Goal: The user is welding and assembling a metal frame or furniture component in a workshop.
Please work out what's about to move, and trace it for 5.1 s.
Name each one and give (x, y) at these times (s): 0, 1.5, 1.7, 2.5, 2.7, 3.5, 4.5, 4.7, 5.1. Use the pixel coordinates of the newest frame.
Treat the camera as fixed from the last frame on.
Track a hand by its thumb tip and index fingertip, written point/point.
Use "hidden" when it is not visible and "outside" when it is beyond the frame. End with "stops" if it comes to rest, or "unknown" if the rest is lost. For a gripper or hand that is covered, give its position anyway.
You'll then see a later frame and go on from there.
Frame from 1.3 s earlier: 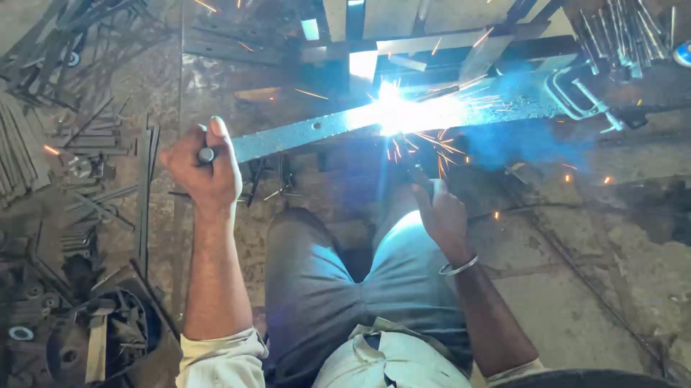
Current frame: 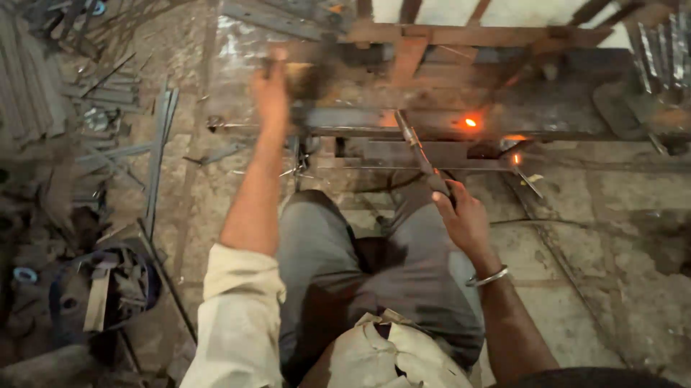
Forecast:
welding electrode holder: (434, 180) (364, 143) (362, 143) (363, 142) (362, 142) (364, 139) (366, 135) stops
short steel rod: (268, 71) (293, 84) (293, 83) (299, 81) (296, 79) (294, 76) (297, 70) stops
left hand: (282, 53)/(285, 72) (303, 76)/(292, 67) (302, 76)/(292, 66) (306, 73)/(295, 62) (302, 71)/(293, 56) (300, 68)/(290, 64) (303, 64)/(297, 58) (303, 62)/(295, 58) (301, 64)/(294, 63)
right hand: (437, 193)/(446, 181) (371, 151)/(380, 146) (369, 152)/(388, 157) (371, 150)/(386, 164) (371, 149)/(388, 164) (371, 146)/(385, 158) (374, 143)/(392, 159) stops

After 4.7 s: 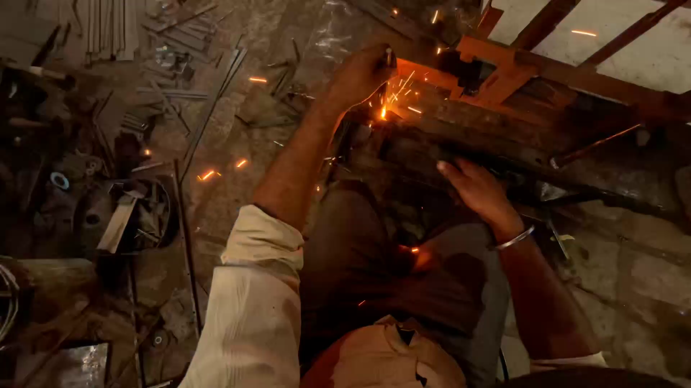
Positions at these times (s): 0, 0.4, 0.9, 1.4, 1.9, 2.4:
left hand: (396, 69)/(389, 64) (395, 70)/(387, 68) (394, 73)/(386, 68) (389, 76)/(383, 72) (387, 81)/(375, 72) (384, 82)/(379, 74)
right hand: (440, 164)/(449, 184) (440, 162)/(447, 182) (439, 162)/(447, 182) (438, 162)/(446, 180) (439, 162)/(438, 179) (436, 164)/(432, 177)

